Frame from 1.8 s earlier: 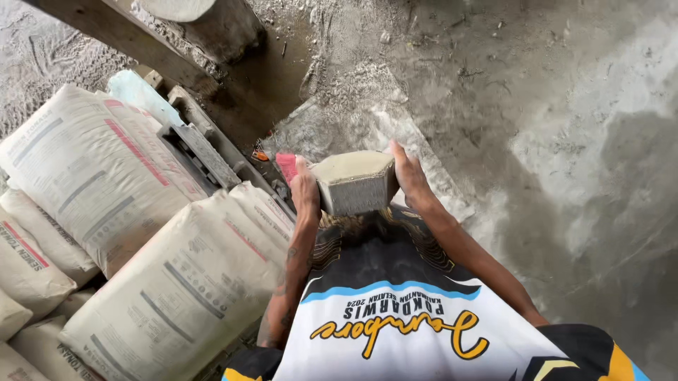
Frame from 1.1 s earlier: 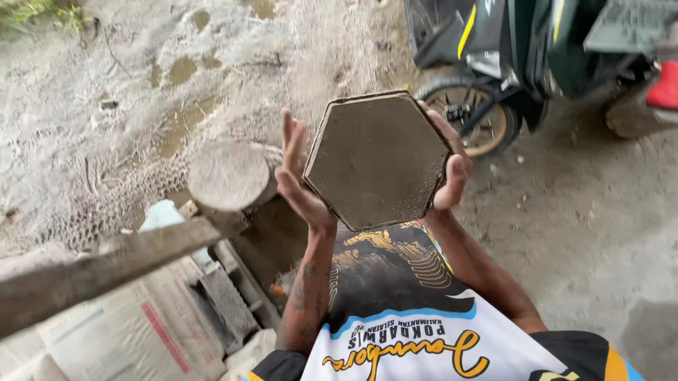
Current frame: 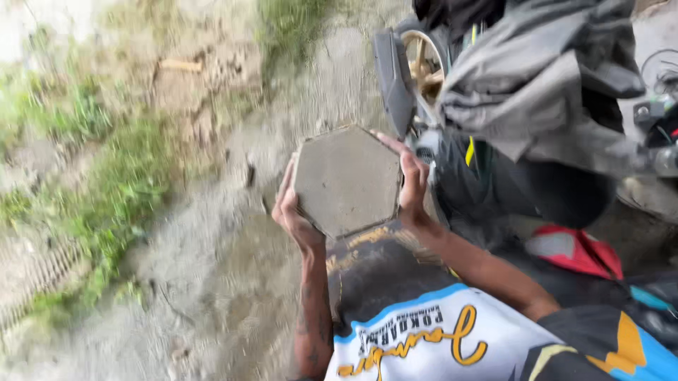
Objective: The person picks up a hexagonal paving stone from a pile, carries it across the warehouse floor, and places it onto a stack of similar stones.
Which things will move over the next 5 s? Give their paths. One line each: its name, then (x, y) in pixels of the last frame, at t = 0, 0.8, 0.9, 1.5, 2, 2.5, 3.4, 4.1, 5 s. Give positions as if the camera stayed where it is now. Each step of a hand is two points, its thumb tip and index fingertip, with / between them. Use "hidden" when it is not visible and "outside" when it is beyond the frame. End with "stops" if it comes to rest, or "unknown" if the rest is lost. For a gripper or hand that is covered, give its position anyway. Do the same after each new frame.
gray hexagonal paving stone: (347, 182) outside outside outside outside outside outside outside outside
left hand: (294, 199)/(290, 166) outside outside outside outside outside outside outside outside
right hand: (406, 161)/(378, 142) outside outside outside outside outside outside outside outside

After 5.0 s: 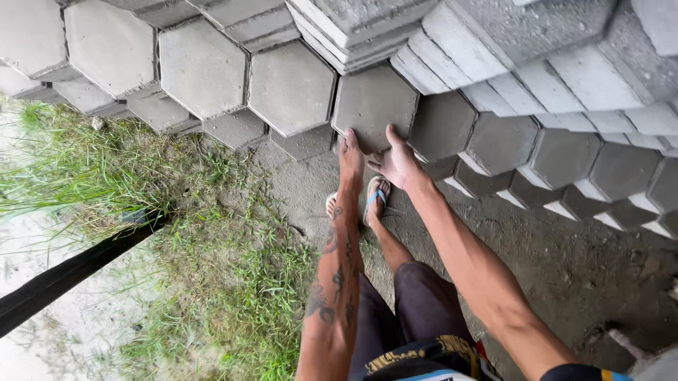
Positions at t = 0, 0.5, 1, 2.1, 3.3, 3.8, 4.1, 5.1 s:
gray hexagonal paving stone: (375, 108) (432, 119) (432, 119) hidden hidden hidden hidden hidden
left hand: (351, 131)/(341, 136) (387, 279)/(383, 242) outside outside outside outside outside outside
right hand: (389, 121)/(375, 133) (406, 242)/(379, 283) outside outside outside outside outside outside

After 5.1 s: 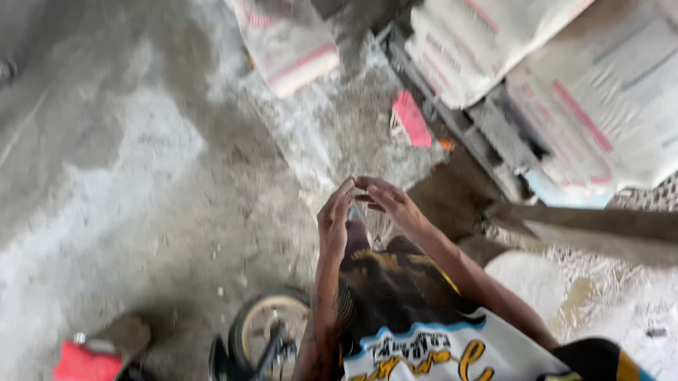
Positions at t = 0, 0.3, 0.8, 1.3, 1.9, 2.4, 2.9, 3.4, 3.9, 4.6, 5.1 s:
left hand: (342, 197)/(349, 179) (354, 30)/(361, 24) outside outside outside outside outside outside outside outside outside
right hand: (368, 186)/(356, 181) (364, 37)/(359, 38) outside outside outside outside outside outside outside outside outside

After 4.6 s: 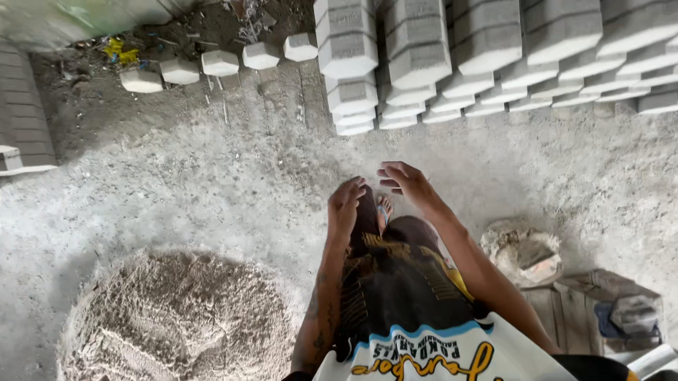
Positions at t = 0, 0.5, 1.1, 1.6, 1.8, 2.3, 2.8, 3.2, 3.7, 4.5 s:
gray hexagonal paving stone: (347, 54) (347, 54) (348, 93) (392, 137) (428, 197) outside outside outside outside outside
left hand: (357, 180)/(362, 174) (319, 64)/(321, 74) (314, 86)/(323, 105) (373, 100)/(365, 122) (434, 151)/(416, 160) outside outside outside outside outside
right hand: (386, 166)/(380, 164) (377, 44)/(380, 60) (380, 73)/(370, 97) (429, 149)/(412, 155) (449, 228)/(432, 220) outside outside outside outside outside

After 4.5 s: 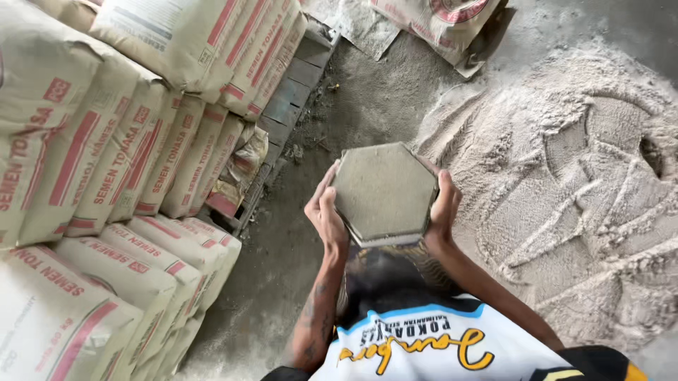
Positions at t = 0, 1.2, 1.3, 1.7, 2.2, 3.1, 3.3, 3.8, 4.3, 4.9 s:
gray hexagonal paving stone: (383, 194) outside outside outside outside outside outside outside outside outside
left hand: (336, 197)/(337, 173) outside outside outside outside outside outside outside outside outside
right hand: (442, 170)/(425, 170) outside outside outside outside outside outside outside outside outside

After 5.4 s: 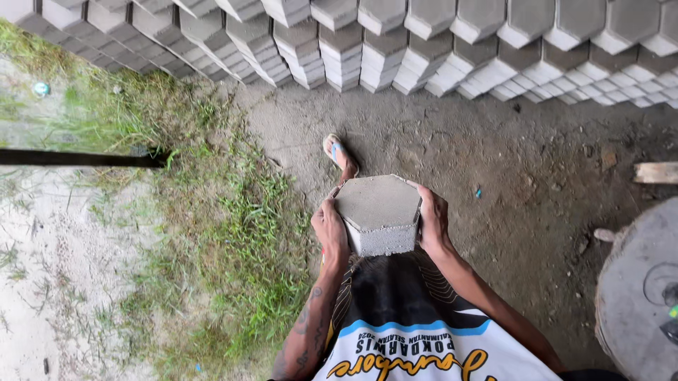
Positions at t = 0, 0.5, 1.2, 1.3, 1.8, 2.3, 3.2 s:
gray hexagonal paving stone: (378, 212) (346, 31) (338, 11) (340, 11) (335, 2) outside outside
left hand: (331, 198)/(341, 215) (308, 29)/(315, 24) (303, 22)/(300, 28) (304, 26)/(305, 38) (319, 4)/(315, 28) outside/(314, 5) outside/(316, 21)
right hand: (416, 178)/(406, 191) (380, 11)/(374, 12) outside outside outside/(348, 5) outside outside/(342, 13)

